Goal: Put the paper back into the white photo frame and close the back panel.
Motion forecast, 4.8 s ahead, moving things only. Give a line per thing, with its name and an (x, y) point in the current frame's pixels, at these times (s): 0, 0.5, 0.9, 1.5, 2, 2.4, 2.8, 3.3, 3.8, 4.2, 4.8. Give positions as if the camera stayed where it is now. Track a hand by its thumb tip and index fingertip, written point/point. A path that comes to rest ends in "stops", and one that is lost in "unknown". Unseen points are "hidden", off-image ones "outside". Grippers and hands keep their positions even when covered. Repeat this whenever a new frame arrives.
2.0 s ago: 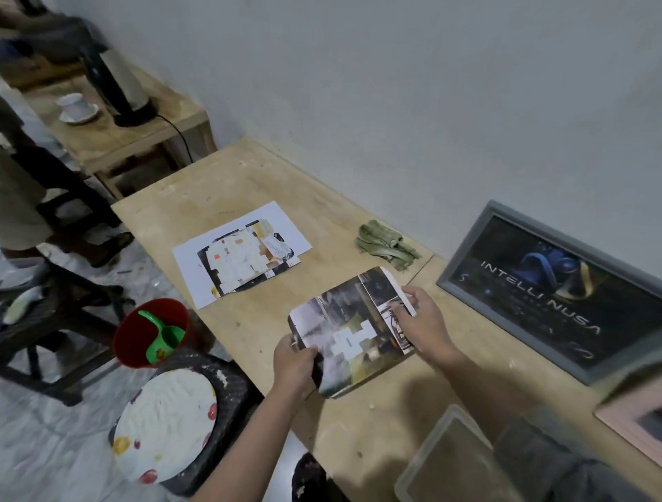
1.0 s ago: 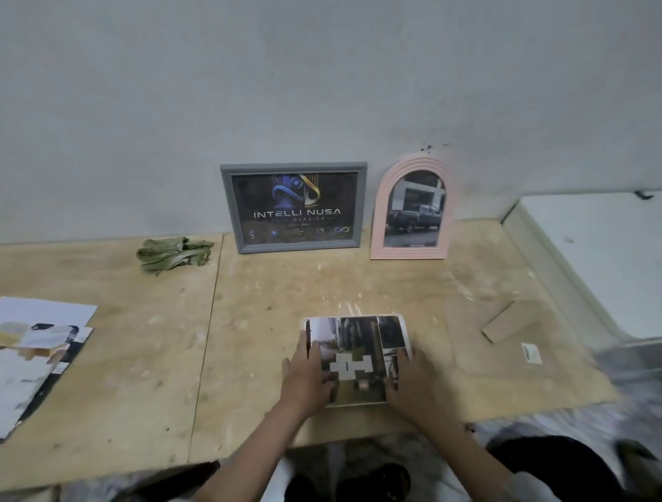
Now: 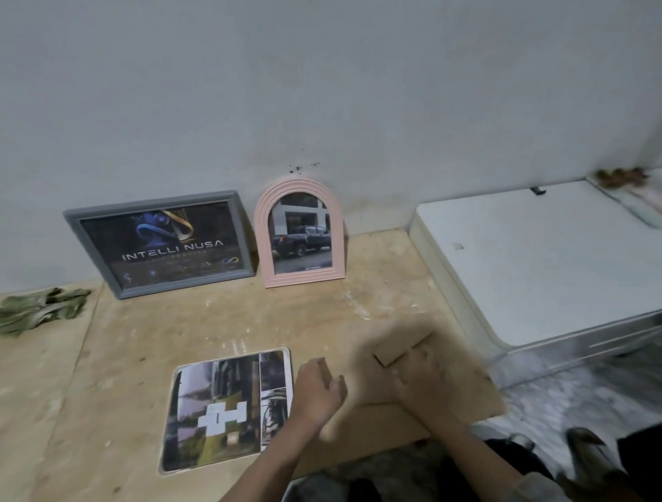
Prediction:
brown back panel with stand: (393, 360) (398, 365) (365, 374) (233, 409) (229, 408) (230, 408) (234, 407) stops
left hand: (338, 376)/(324, 361) (368, 367)/(345, 367) (333, 382)/(316, 377) (193, 426)/(184, 428) (192, 433)/(179, 428) (196, 436)/(172, 380) (186, 449)/(190, 374) (189, 446)/(189, 374) (177, 458)/(194, 369) (181, 458)/(199, 363) (204, 441)/(236, 349)
right hand: (394, 371)/(408, 362) (423, 358)/(441, 357) (401, 361)/(414, 356) (269, 407)/(297, 388) (252, 420)/(276, 403) (266, 427)/(270, 358) (280, 433)/(269, 357) (277, 431)/(269, 355) (290, 417)/(269, 350) (291, 413)/(271, 358) (292, 422)/(293, 356)

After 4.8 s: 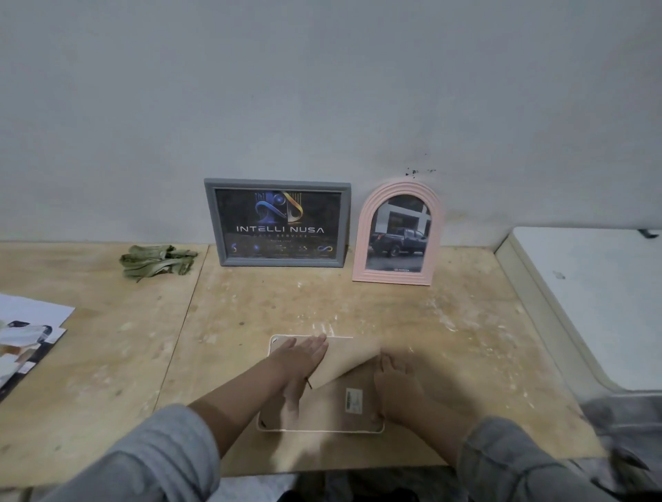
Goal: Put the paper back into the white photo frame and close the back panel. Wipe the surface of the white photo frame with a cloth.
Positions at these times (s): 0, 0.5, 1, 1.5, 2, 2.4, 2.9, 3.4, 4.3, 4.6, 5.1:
printed car brochure paper: hidden hidden hidden hidden hidden hidden hidden hidden (301, 268) (251, 282) (95, 301)
white photo frame: (323, 383) (323, 383) (323, 383) (323, 383) (315, 384) (327, 369) (327, 357) (304, 311) (302, 271) (253, 285) (99, 304)
brown back panel with stand: (323, 384) (324, 385) (324, 386) (325, 385) (315, 384) (327, 369) (327, 357) (305, 301) hidden hidden hidden
left hand: (293, 411)/(326, 333) (307, 400)/(345, 332) (304, 401)/(342, 331) (305, 402)/(333, 330) (290, 364)/(267, 369) (277, 355)/(272, 362) (273, 341)/(264, 348) (254, 289)/(256, 293) (266, 306)/(262, 306) (212, 299)/(225, 297) (44, 325)/(66, 318)
right hand: (374, 413)/(379, 350) (373, 408)/(369, 358) (375, 412)/(370, 356) (375, 410)/(373, 356) (365, 378)/(369, 379) (373, 340)/(374, 351) (372, 335)/(376, 343) (334, 328)/(333, 321) (344, 265)/(334, 277) (296, 273)/(287, 290) (170, 272)/(172, 275)

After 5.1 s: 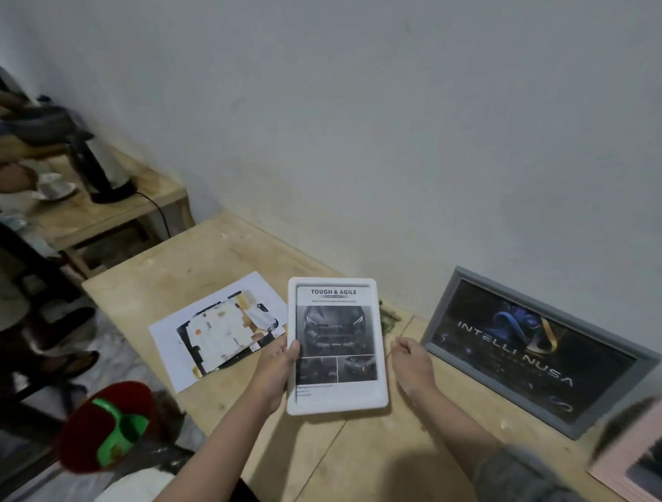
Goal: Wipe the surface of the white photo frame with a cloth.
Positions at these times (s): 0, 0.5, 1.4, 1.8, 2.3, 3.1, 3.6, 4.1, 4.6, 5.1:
printed car brochure paper: (336, 344) (281, 314) (330, 336) (393, 363) (477, 448) (521, 485) (546, 487) (545, 483) (540, 472) outside
white photo frame: (336, 346) (283, 319) (332, 337) (393, 364) (468, 441) (511, 471) (528, 484) (533, 470) (527, 461) outside
green cloth: (388, 317) (353, 302) (346, 290) (417, 397) (528, 390) outside outside (597, 480) outside (576, 456)
left hand: (297, 342)/(310, 343) (246, 319)/(259, 319) (292, 334)/(306, 334) (347, 366)/(361, 367) (416, 432)/(434, 440) (455, 457)/(479, 475) (475, 477)/(489, 477) (482, 454)/(498, 466) (478, 452)/(499, 459) (535, 491)/(558, 485)
right hand: (390, 341)/(387, 341) (363, 321)/(359, 296) (372, 317)/(350, 282) (455, 432)/(424, 388) (581, 434)/(544, 377) outside/(594, 466) outside outside/(609, 452) outside outside/(580, 444)

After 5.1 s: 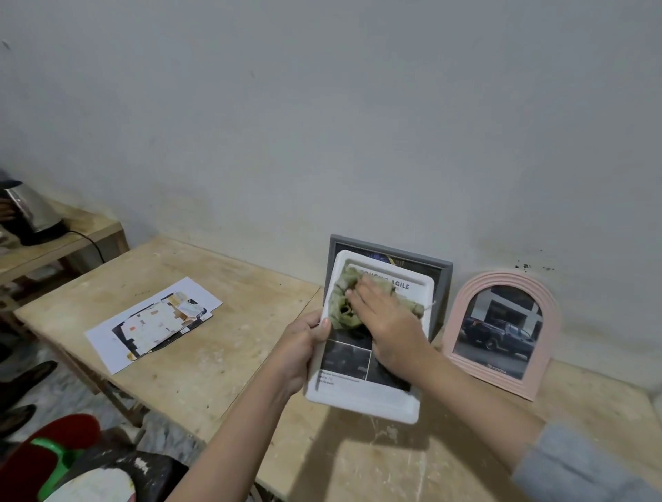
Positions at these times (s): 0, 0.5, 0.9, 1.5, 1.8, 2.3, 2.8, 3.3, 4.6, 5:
printed car brochure paper: (357, 347) (350, 331) (348, 313) (354, 362) (336, 352) (316, 333) (315, 323) (320, 322) (315, 333) (306, 328)
white photo frame: (368, 336) (350, 335) (345, 335) (352, 368) (335, 356) (315, 336) (316, 324) (321, 324) (316, 335) (306, 330)
green cloth: (354, 300) (326, 385) (327, 344) (330, 275) (343, 288) (392, 270) (360, 328) (361, 306) (341, 384) (366, 365)
left hand: (331, 323)/(346, 320) (307, 330)/(325, 331) (308, 328)/(324, 326) (317, 334)/(327, 347) (294, 333)/(303, 349) (275, 321)/(288, 332) (273, 321)/(288, 329) (281, 318)/(292, 324) (270, 313)/(288, 317) (262, 308)/(278, 313)
right hand: (382, 328)/(354, 293) (360, 371)/(323, 368) (360, 369)/(323, 332) (350, 291)/(326, 268) (367, 297)/(343, 283) (432, 306)/(392, 266) (400, 376)/(359, 331) (396, 322)/(369, 284) (357, 399)/(340, 401) (391, 369)/(366, 370)

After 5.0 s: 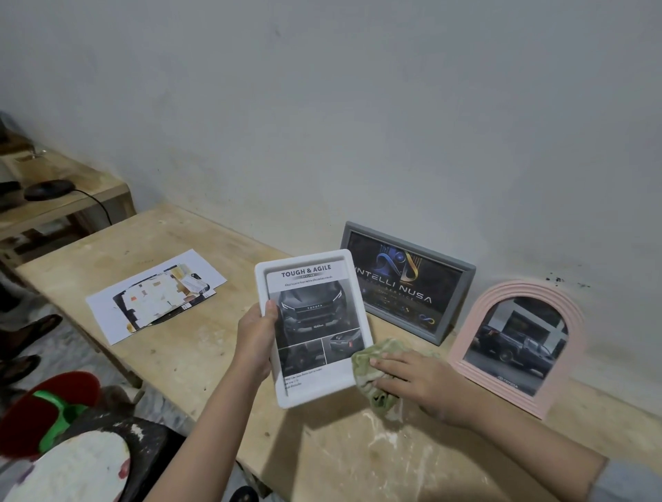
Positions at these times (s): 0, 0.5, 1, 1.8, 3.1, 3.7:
printed car brochure paper: (316, 326) (311, 324) (256, 287) (199, 258) (555, 410) outside
white photo frame: (316, 328) (312, 326) (256, 289) (199, 259) (553, 413) outside
green cloth: (380, 377) (335, 295) (291, 330) (267, 257) (317, 260) hidden
left hand: (271, 301)/(287, 307) (275, 291)/(290, 300) (220, 262)/(235, 267) (167, 242)/(181, 249) (514, 366)/(529, 377) (655, 430)/(651, 403)
right hand: (403, 378)/(376, 377) (366, 335)/(335, 293) (323, 338)/(296, 331) (290, 273)/(279, 261) (636, 461)/(628, 439) outside

